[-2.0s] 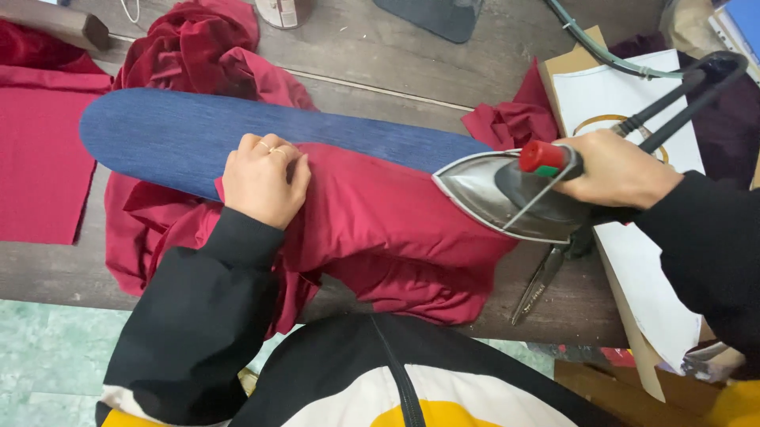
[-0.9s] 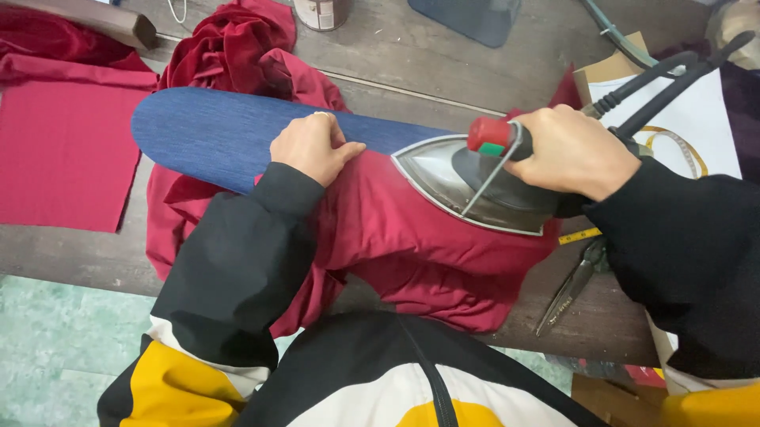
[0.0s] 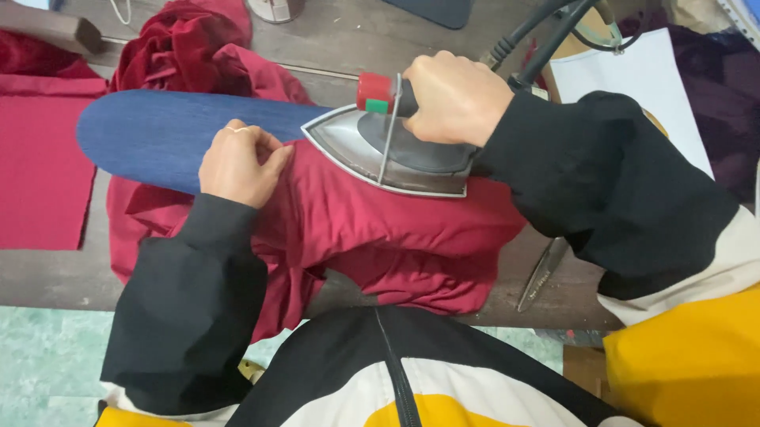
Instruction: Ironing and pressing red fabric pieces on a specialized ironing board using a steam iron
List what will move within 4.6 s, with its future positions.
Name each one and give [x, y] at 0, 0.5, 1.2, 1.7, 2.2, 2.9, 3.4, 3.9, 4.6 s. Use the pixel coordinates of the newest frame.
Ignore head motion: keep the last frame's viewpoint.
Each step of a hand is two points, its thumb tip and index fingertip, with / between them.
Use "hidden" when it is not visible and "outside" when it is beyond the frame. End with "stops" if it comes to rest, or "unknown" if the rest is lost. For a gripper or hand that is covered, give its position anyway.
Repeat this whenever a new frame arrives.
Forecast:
steam iron with red knob: [392, 145] [487, 175] [490, 171] [395, 145] [423, 153] [541, 120] outside [440, 13] [440, 13]
red fabric garment: [368, 231] [368, 223] [372, 224] [371, 230] [370, 229] [387, 223] [366, 180] [382, 195] [363, 232]
left hand: [286, 150]/[278, 158] [326, 146]/[267, 144] [315, 137]/[278, 149] [286, 132]/[268, 143] [314, 138]/[270, 147] [316, 147]/[270, 147] [322, 141]/[271, 141] [319, 137]/[271, 133] [292, 180]/[262, 169]
right hand: [412, 119]/[408, 74] [509, 161]/[518, 153] [520, 153]/[524, 152] [414, 120]/[424, 109] [456, 130]/[466, 123] [556, 93]/[568, 98] outside outside [514, 227]/[517, 204]

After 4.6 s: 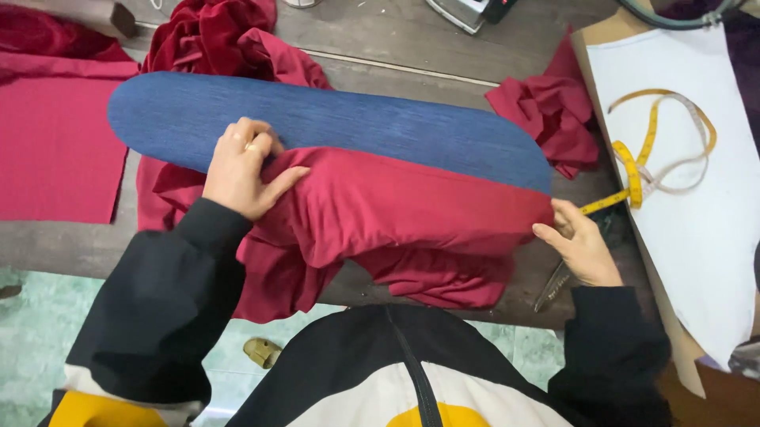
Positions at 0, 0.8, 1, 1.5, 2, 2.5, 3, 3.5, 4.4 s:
red fabric garment: [374, 225] [417, 158] [396, 180] [386, 169] [376, 176] [384, 165] [399, 174] [278, 280] [303, 269]
left hand: [305, 170]/[276, 158] outside [320, 37]/[298, 16] [266, 165]/[219, 130] [262, 133]/[262, 108] [345, 158]/[336, 160] [321, 141]/[329, 136] [175, 197]/[194, 216] [262, 217]/[251, 216]
right hand: [533, 227]/[538, 203] [660, 105]/[658, 111] [584, 123]/[594, 107] [522, 217]/[529, 199] [510, 213]/[512, 209] [525, 214]/[526, 212] [547, 218]/[547, 216] [475, 328]/[468, 323] [411, 268]/[408, 247]

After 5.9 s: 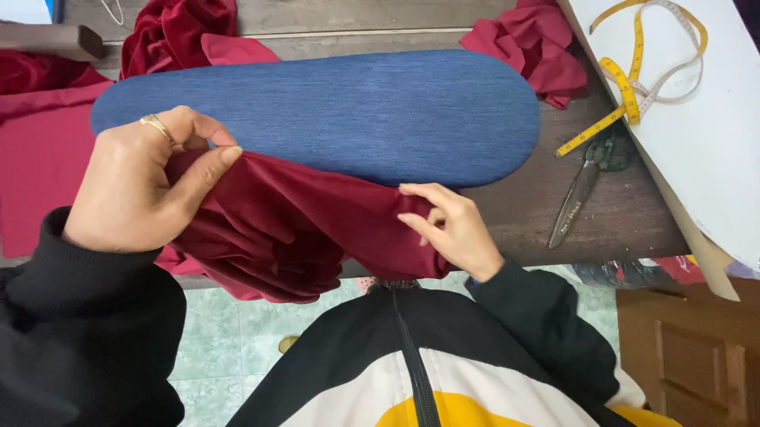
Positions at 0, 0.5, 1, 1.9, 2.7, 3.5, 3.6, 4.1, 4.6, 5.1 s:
red fabric garment: [303, 225] [287, 212] [374, 138] [370, 199] [379, 246] [381, 171] [382, 171] [351, 160] [368, 163] [371, 163]
left hand: [232, 152]/[227, 152] [209, 113]/[202, 111] [277, 32]/[252, 29] [312, 165]/[306, 164] unknown
right hand: [405, 219]/[403, 192] [394, 204]/[390, 207] [684, 108]/[683, 94] [570, 155]/[568, 151] [637, 156]/[639, 144] [534, 121]/[537, 115] [537, 125]/[537, 115] [523, 108]/[522, 86] [503, 146]/[505, 106] [489, 146]/[494, 103]

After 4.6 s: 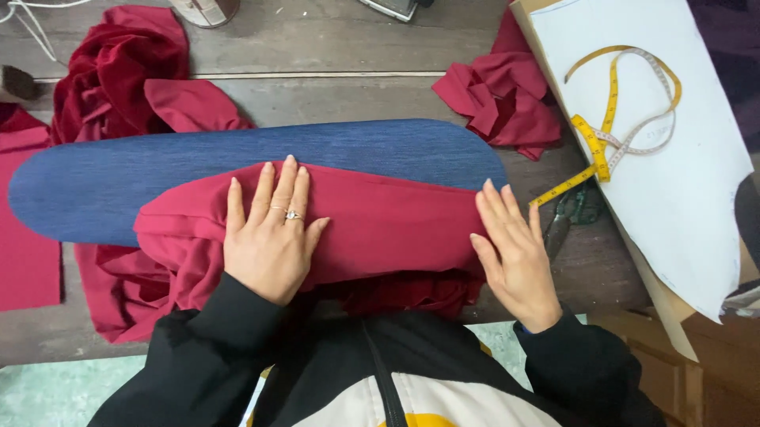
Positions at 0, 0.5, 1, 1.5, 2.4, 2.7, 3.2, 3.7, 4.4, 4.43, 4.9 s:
steam iron with red knob: [395, 8] [395, 8] [395, 8] outside [535, 162] [522, 206] [475, 193] [406, 182] stops
red fabric garment: [332, 237] [335, 237] [297, 230] [297, 230] [297, 230] [297, 230] [297, 230] [313, 249] [317, 249] stops
left hand: [328, 220]/[304, 172] [326, 211]/[307, 171] [315, 200]/[304, 165] [291, 193]/[296, 162] [299, 197]/[294, 172] [299, 199]/[295, 174] [288, 196]/[282, 175] [245, 201]/[243, 196] [213, 186]/[200, 187] [213, 186]/[201, 187] [217, 189]/[215, 193]
right hand: [473, 236]/[475, 196] [458, 237]/[463, 195] [464, 74]/[457, 37] outside [591, 132]/[604, 140] [547, 210]/[560, 182] [482, 202]/[536, 164] [381, 186]/[460, 153] [385, 183]/[461, 147] [384, 183]/[462, 149] [378, 183]/[458, 149]

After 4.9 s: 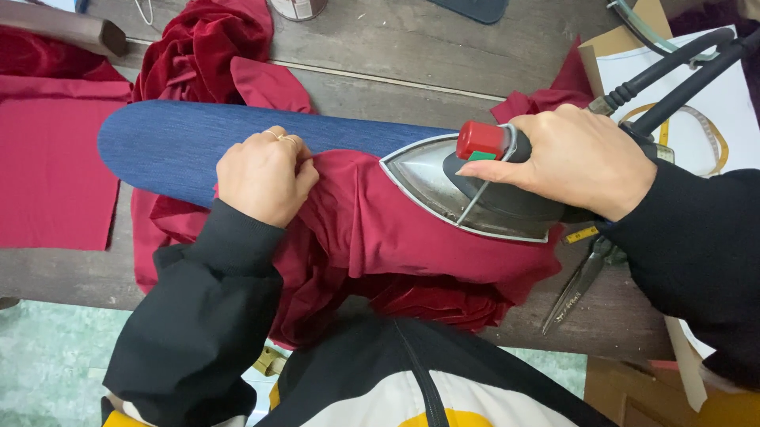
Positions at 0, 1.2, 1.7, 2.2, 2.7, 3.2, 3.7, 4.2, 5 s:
steam iron with red knob: [475, 184] [466, 180] [438, 166] [550, 207] [580, 220] [499, 186] [448, 167] [553, 205] [551, 53]
red fabric garment: [374, 237] [376, 240] [376, 240] [376, 243] [380, 242] [378, 243] [374, 243] [378, 239] [396, 229]
left hand: [304, 160]/[299, 164] [334, 158]/[322, 157] [300, 143]/[293, 137] [361, 157]/[313, 148] [374, 159]/[310, 128] [347, 149]/[315, 144] [314, 138]/[306, 143] [336, 146]/[309, 151] [368, 152]/[316, 144]
right hand: [466, 177]/[544, 159] [449, 168]/[531, 161] [409, 148]/[488, 134] [549, 211]/[583, 195] [598, 230]/[620, 204] [487, 181]/[557, 169] [415, 150]/[496, 139] [546, 204]/[599, 198] [542, 27]/[591, 40]

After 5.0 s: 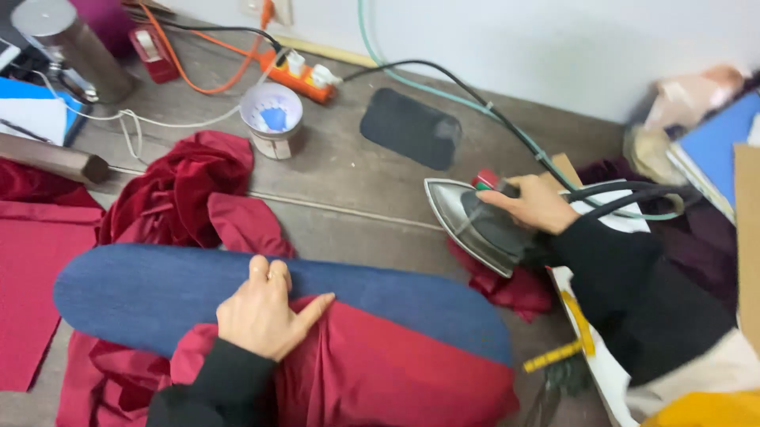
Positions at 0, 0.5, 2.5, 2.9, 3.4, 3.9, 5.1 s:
steam iron with red knob: [487, 223] [421, 144] [454, 282] stops
red fabric garment: [356, 368] [331, 350] outside [342, 405] [332, 416] outside outside
left hand: [331, 299]/[282, 289] [329, 286]/[286, 289] outside [359, 324]/[356, 317] [349, 340]/[345, 336] [335, 359]/[332, 353] [339, 365]/[343, 360]
right hand: [479, 195]/[518, 209] [410, 117]/[434, 129] outside [480, 375]/[464, 379] [425, 374]/[426, 373] [473, 392]/[470, 383] [396, 420]/[406, 389]

